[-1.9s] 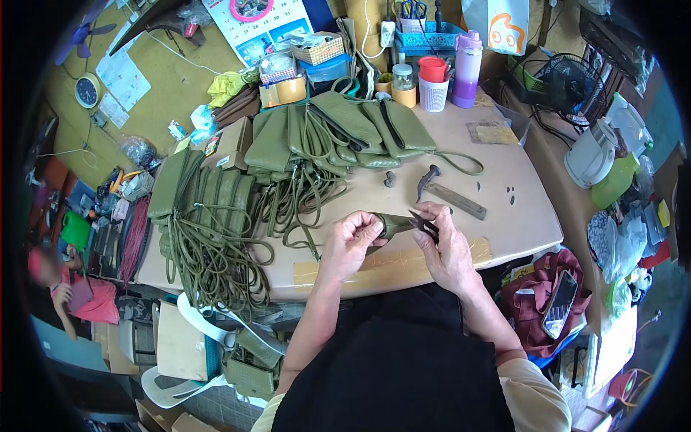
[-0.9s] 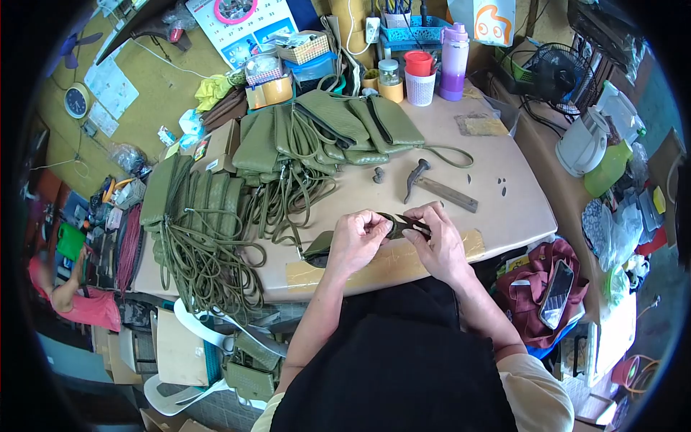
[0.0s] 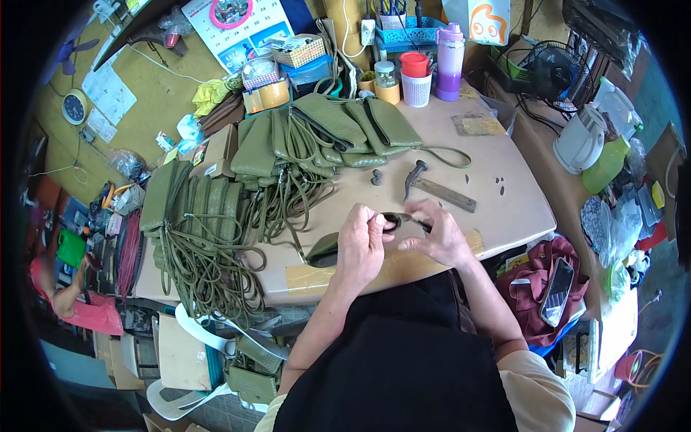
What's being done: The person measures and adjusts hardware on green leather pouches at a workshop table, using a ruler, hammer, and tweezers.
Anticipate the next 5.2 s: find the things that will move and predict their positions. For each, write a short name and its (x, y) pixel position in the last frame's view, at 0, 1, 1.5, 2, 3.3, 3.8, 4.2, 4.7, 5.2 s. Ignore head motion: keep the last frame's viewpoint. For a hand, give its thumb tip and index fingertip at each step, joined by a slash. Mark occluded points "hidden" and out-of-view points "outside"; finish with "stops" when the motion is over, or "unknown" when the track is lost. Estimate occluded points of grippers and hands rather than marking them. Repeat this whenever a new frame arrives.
olive green zip pouch with wrist strap: (343, 242) (350, 250) (359, 253) (353, 241) (367, 240) (377, 222) (352, 241) (330, 287) (338, 222)
black thread snips: (421, 222) (373, 231) (382, 217) (404, 207) (377, 233) (373, 227) (381, 212) (383, 204) (380, 225)
left hand: (378, 219)/(379, 225) (348, 248)/(340, 236) (354, 251)/(344, 235) (332, 246)/(322, 229) (327, 248)/(331, 252) (354, 259)/(340, 245) (348, 245)/(339, 225) (328, 255)/(321, 230) (333, 233)/(334, 226)
right hand: (410, 227)/(414, 216) (361, 246)/(371, 223) (354, 217)/(364, 226) (380, 206)/(391, 218) (357, 233)/(361, 222) (350, 235)/(355, 238) (351, 217)/(358, 215) (362, 216)/(358, 217) (351, 242)/(357, 245)

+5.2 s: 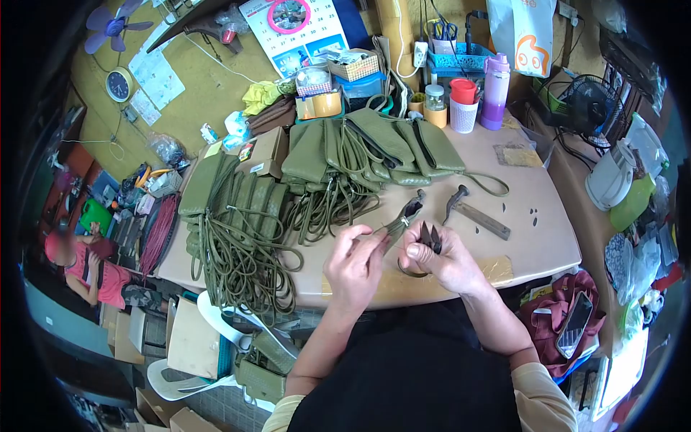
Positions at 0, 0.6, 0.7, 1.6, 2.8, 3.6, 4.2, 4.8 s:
olive green zip pouch with wrist strap: (389, 233) (374, 242) (377, 240) (400, 236) (393, 279) (389, 295) stops
black thread snips: (430, 240) (408, 233) (409, 238) (424, 234) (427, 248) (413, 251) (440, 244) (423, 245)
left hand: (382, 243)/(385, 236) (357, 243)/(356, 249) (359, 244)/(358, 249) (387, 257)/(387, 262) (390, 247)/(385, 231) (398, 263)/(400, 239) (398, 248)/(396, 248) (408, 251)/(405, 246)
right hand: (403, 252)/(406, 256) (381, 242)/(382, 236) (389, 243)/(392, 229) (420, 239)/(425, 222) (408, 249)/(406, 248) (410, 252)/(418, 248) (430, 252)/(435, 242) (416, 250)/(419, 246)

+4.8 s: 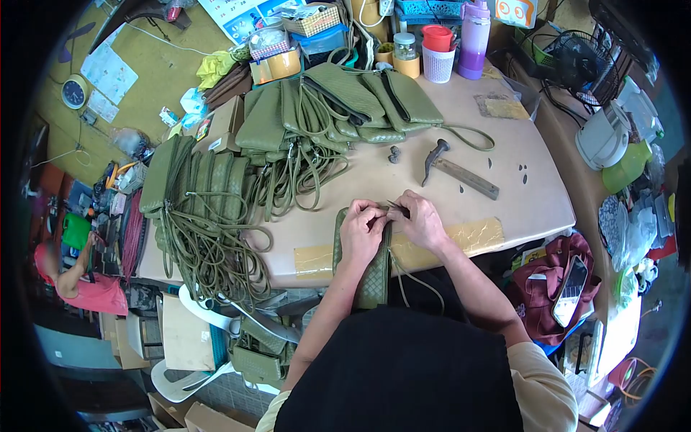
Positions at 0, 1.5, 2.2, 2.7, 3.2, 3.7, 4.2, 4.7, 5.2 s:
olive green zip pouch with wrist strap: (369, 268) (379, 259) (373, 248) (371, 245) (377, 246) (375, 239) (389, 252) (372, 251) (376, 261)
black thread snips: (402, 210) (416, 210) (408, 195) (391, 214) (404, 204) (391, 244) (401, 233) (409, 222) (398, 215)
left hand: (385, 218)/(381, 212) (368, 240)/(361, 212) (375, 216)/(371, 205) (360, 208)/(357, 209) (336, 205)/(338, 206) (387, 262)/(369, 211) (378, 260)/(381, 244) (365, 241)/(366, 191) (346, 237)/(363, 222)
right hand: (393, 216)/(397, 211) (395, 218)/(400, 212) (388, 207)/(385, 202) (390, 220)/(395, 204) (386, 205)/(395, 191) (376, 245)/(387, 222) (417, 219)/(415, 211) (385, 231)/(404, 197) (388, 216)/(378, 208)

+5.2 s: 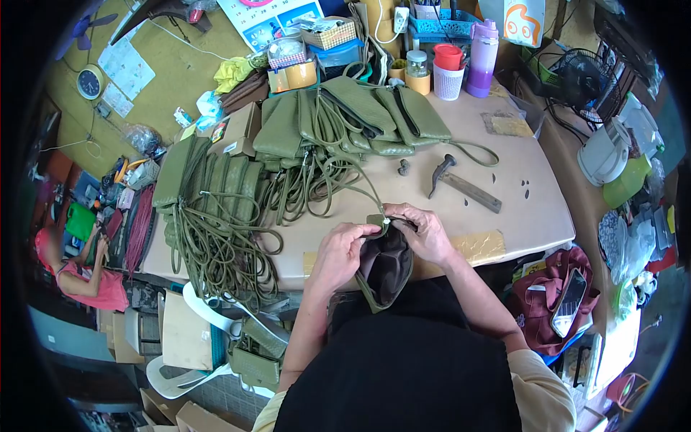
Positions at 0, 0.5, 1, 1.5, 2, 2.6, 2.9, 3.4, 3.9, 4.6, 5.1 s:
olive green zip pouch with wrist strap: (383, 266) (390, 277) stops
black thread snips: (406, 224) (415, 220) (412, 227) (412, 223) (407, 224) (396, 236) (405, 222) (401, 235) (403, 240) (408, 239) (412, 229)
left hand: (356, 242)/(373, 228) (366, 252)/(371, 237) (382, 242)/(377, 239) (375, 260)/(376, 241) (376, 231)/(372, 237) (371, 222)/(377, 229) (380, 246)/(375, 235) (371, 235)/(371, 236) (373, 234)/(371, 239) (377, 243)/(372, 244) (364, 232)/(368, 234)
right hand: (396, 224)/(388, 216) (395, 235)/(394, 235) (395, 240)/(393, 238) (394, 234)/(390, 235) (387, 237)/(384, 237) (385, 248)/(389, 233) (381, 233)/(387, 234) (396, 240)/(400, 226) (393, 250)/(401, 237) (400, 248)/(403, 234) (395, 239)/(404, 226)

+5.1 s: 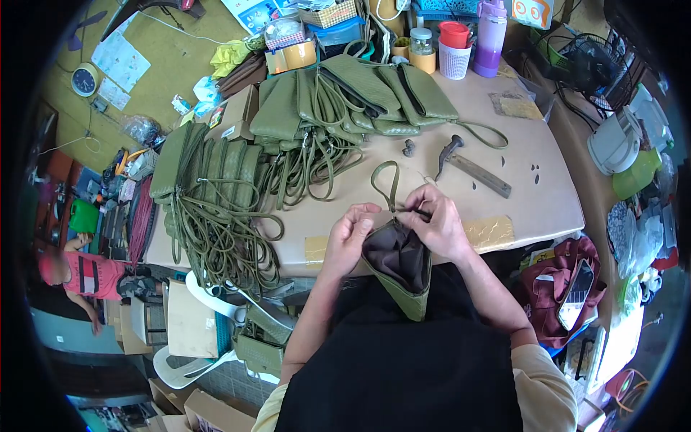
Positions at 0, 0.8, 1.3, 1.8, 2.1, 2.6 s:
left hand: (367, 217)/(371, 219) (384, 238)/(376, 206) (385, 245)/(376, 206) (386, 246)/(376, 207) (387, 239)/(388, 216) (383, 223)/(379, 220)
right hand: (400, 225)/(409, 210) (409, 222)/(414, 202) (411, 239)/(409, 220) (413, 227)/(414, 207) (406, 227)/(410, 225) (399, 227)/(407, 223)

